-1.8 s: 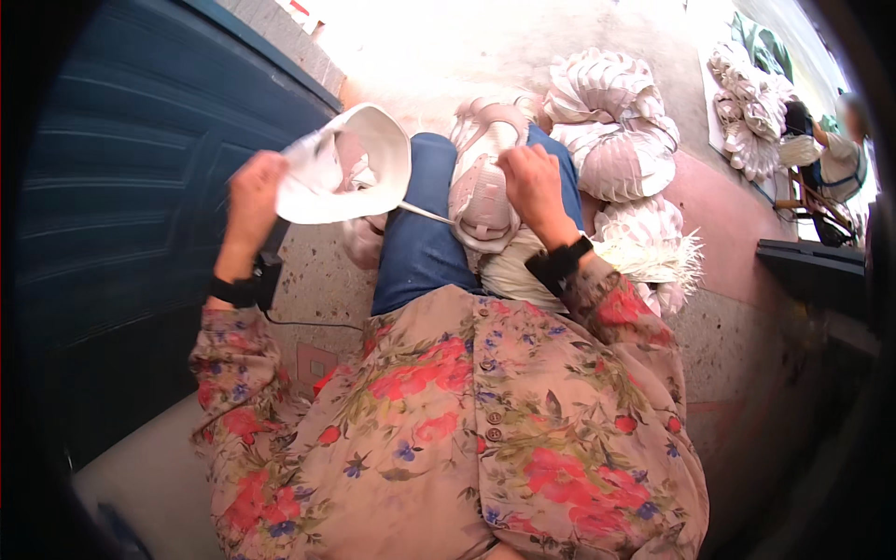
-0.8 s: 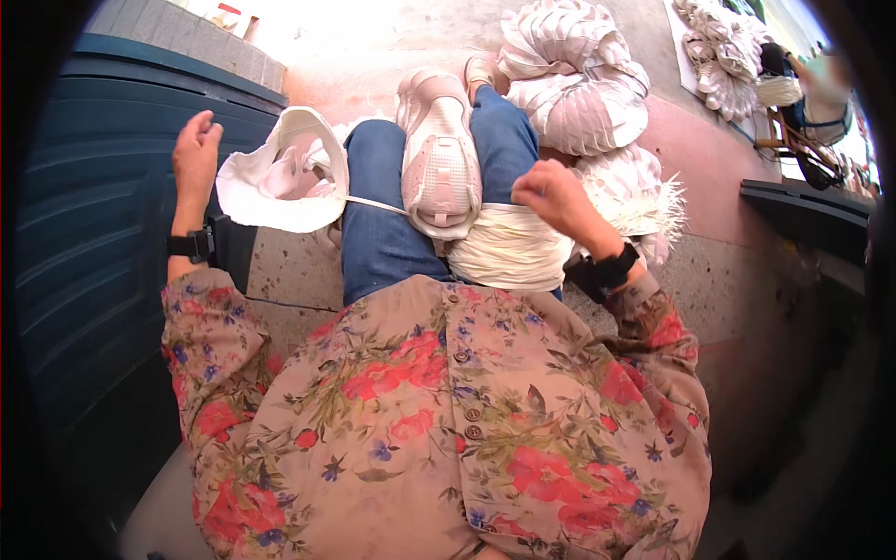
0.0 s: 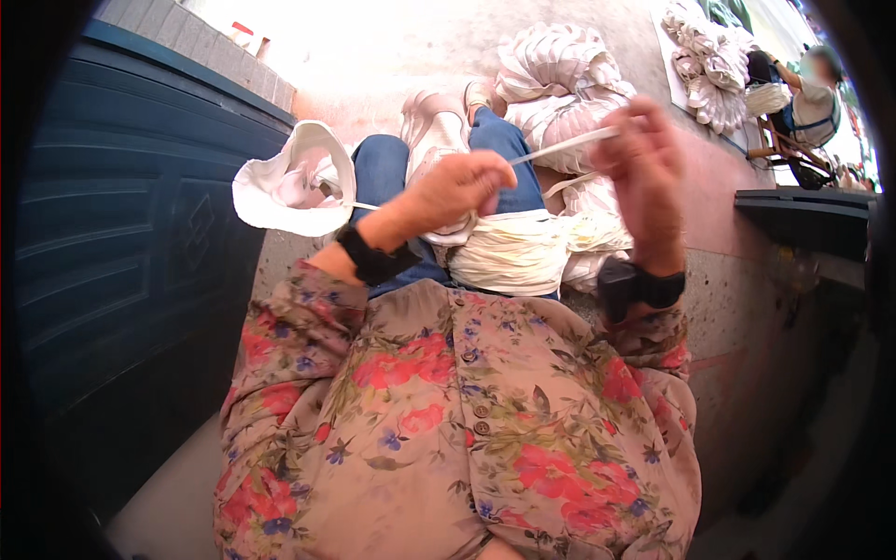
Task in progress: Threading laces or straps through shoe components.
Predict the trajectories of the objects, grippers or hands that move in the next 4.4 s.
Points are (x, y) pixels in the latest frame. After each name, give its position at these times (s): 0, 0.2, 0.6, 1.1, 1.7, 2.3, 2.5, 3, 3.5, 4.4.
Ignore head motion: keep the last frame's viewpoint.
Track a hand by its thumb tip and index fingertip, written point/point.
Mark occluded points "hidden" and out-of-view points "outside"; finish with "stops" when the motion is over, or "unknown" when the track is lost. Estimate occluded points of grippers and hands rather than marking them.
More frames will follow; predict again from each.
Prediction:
pink and white shoe upper: (438, 154) (438, 154) (438, 154) (444, 168) (445, 170) stops
flat white shoelace: (557, 147) (542, 113) (521, 200) (459, 157) (456, 151) (445, 148) (451, 143) (443, 152) (448, 151) (477, 152)
left hand: (504, 180)/(509, 190) (445, 135)/(456, 148) (444, 194)/(451, 193) (445, 157)/(438, 153) (447, 154)/(441, 154) (439, 160)/(438, 150) (442, 152)/(438, 150) (98, 231)/(101, 230) (172, 159)/(169, 143) (458, 159)/(461, 164)
right hand: (622, 128)/(619, 111) (662, 120)/(661, 108) (444, 201)/(440, 201) (473, 159)/(472, 157) (463, 156)/(468, 157) (451, 154)/(447, 144) (452, 149)/(454, 136) (657, 184)/(648, 181) (721, 148)/(716, 127) (525, 150)/(519, 139)

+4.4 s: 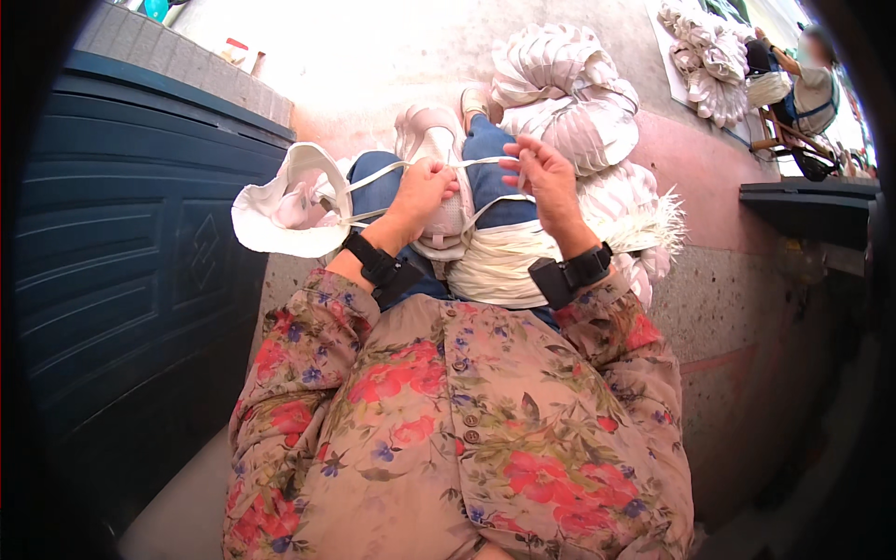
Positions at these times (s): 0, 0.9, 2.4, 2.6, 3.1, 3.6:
flat white shoelace: (469, 162) (497, 167) (461, 170) (463, 170) (454, 165) (451, 163)
right hand: (517, 158)/(512, 146) (769, 175)/(762, 165) (472, 173)/(471, 175) (475, 168)/(472, 170) (468, 171)/(468, 170) (462, 172)/(463, 169)

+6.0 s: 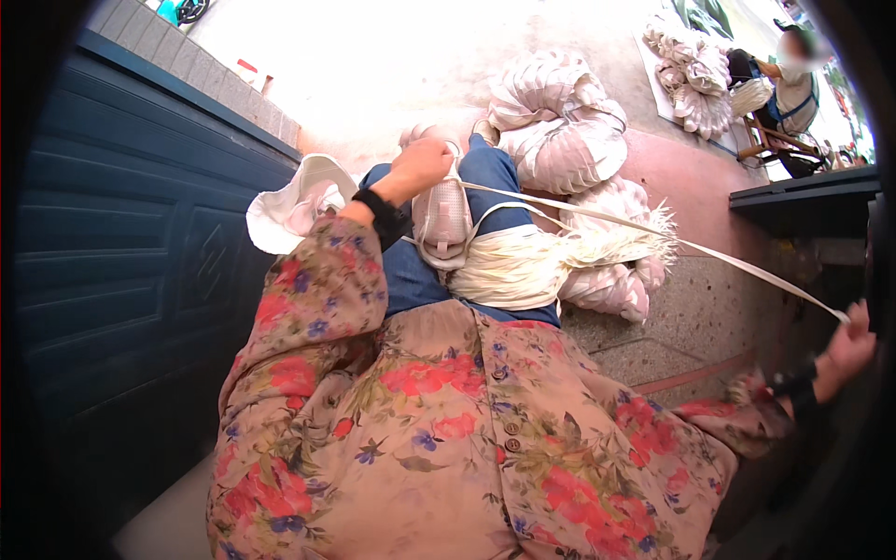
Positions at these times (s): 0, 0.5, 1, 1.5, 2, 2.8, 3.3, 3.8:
pink and white shoe upper: (441, 203) (436, 196) (436, 194) (438, 196) (441, 196) (450, 182) (450, 182) (444, 188)
flat white shoelace: hidden (444, 178) (448, 182) (439, 185) (438, 184) (460, 188) (460, 189) (451, 192)
left hand: (448, 161)/(444, 165) (418, 181)/(419, 181) (430, 181)/(425, 180) (426, 195)/(422, 191) (434, 196)/(435, 190) (464, 201)/(461, 209) (437, 173)/(436, 166) (428, 177)/(436, 170)

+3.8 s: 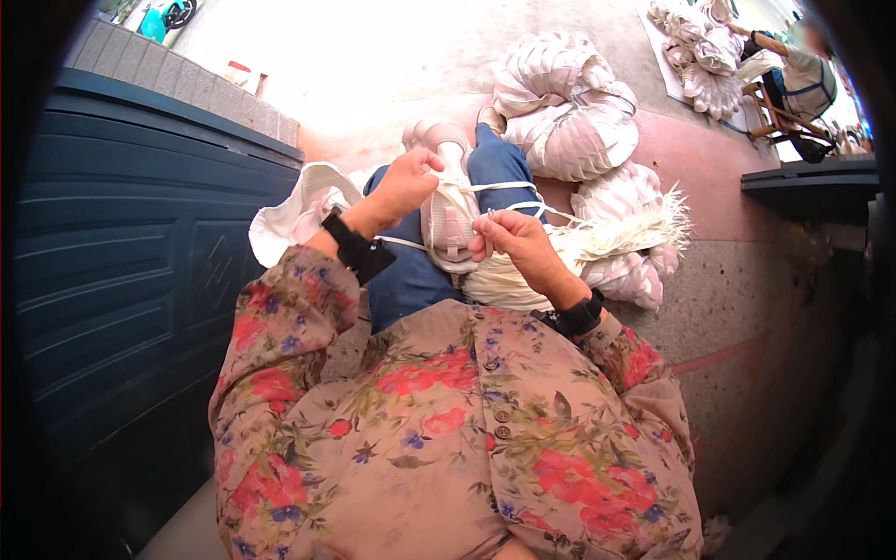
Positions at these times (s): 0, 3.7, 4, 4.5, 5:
flat white shoelace: (458, 192) (424, 195) (431, 190) (441, 182) (441, 182)
left hand: (433, 176)/(440, 169) (157, 167)/(160, 176) (203, 182)/(205, 187) (410, 199)/(412, 197) (410, 200)/(408, 198)
right hand: (485, 224)/(473, 234) (817, 107)/(811, 104) (639, 153)/(634, 150) (480, 193)/(483, 189) (477, 193)/(476, 186)

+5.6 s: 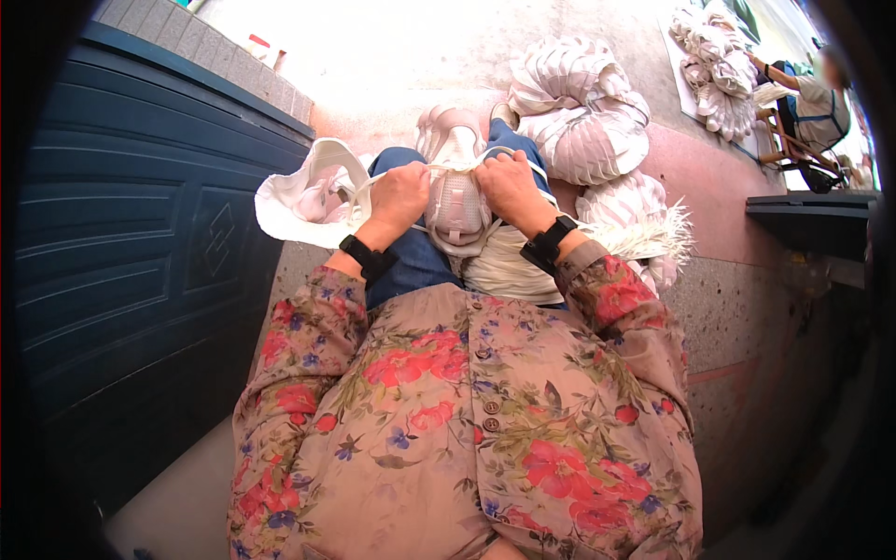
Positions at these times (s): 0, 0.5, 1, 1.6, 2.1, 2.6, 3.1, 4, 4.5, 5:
flat white shoelace: (456, 167) (457, 166) (460, 169) (478, 166) (477, 163) (478, 154) (494, 178) (438, 170) (446, 170) (459, 172)
left hand: (427, 171)/(423, 177) (433, 168)/(427, 170) (443, 190)/(436, 180) (471, 168)/(469, 162) (471, 159)/(467, 142) (480, 141)/(474, 125) (456, 134)/(456, 128) (425, 165)/(428, 145) (432, 157)/(437, 145) (337, 96)/(340, 113)
right hand: (487, 181)/(485, 182) (486, 177)/(487, 176) (480, 189)/(492, 186) (484, 189)/(487, 187) (482, 190)/(483, 188) (468, 181)/(463, 175) unknown

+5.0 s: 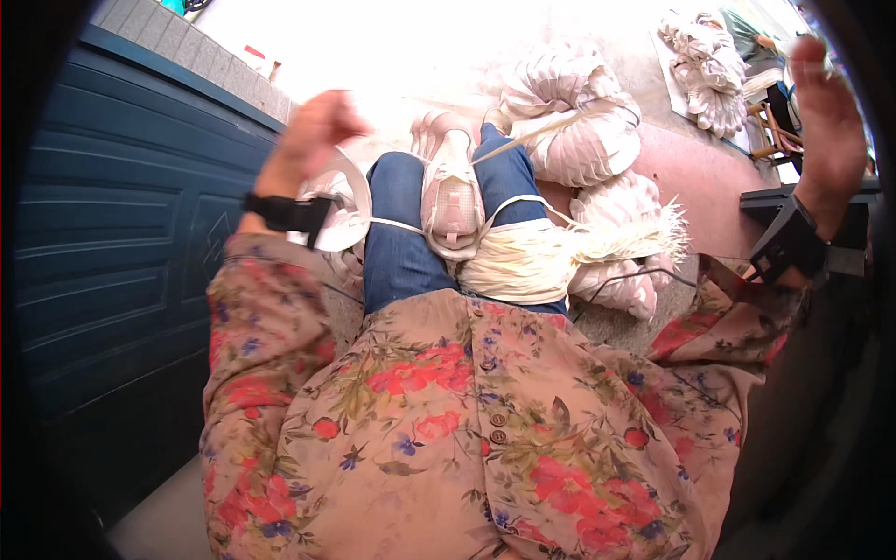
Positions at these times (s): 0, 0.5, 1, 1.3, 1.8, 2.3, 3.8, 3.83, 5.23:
flat white shoelace: (456, 171) (455, 185) (453, 184) (451, 183) (454, 183) (456, 183) (494, 190) (496, 189) (460, 191)
left hand: (337, 101)/(340, 118) (300, 150)/(295, 157) (429, 200)/(432, 202) (419, 193)/(419, 197) (427, 186)/(424, 189) (439, 206)/(432, 196) (441, 198)/(438, 193) (438, 200)/(436, 195) (448, 194)/(446, 194)
right hand: (830, 102)/(823, 78) (503, 200)/(502, 203) (485, 190)/(486, 193) (482, 188)/(484, 186) (482, 189)/(491, 190) (481, 201)/(492, 198) (808, 104)/(797, 93) (789, 92)/(775, 89) (472, 195)/(477, 199)

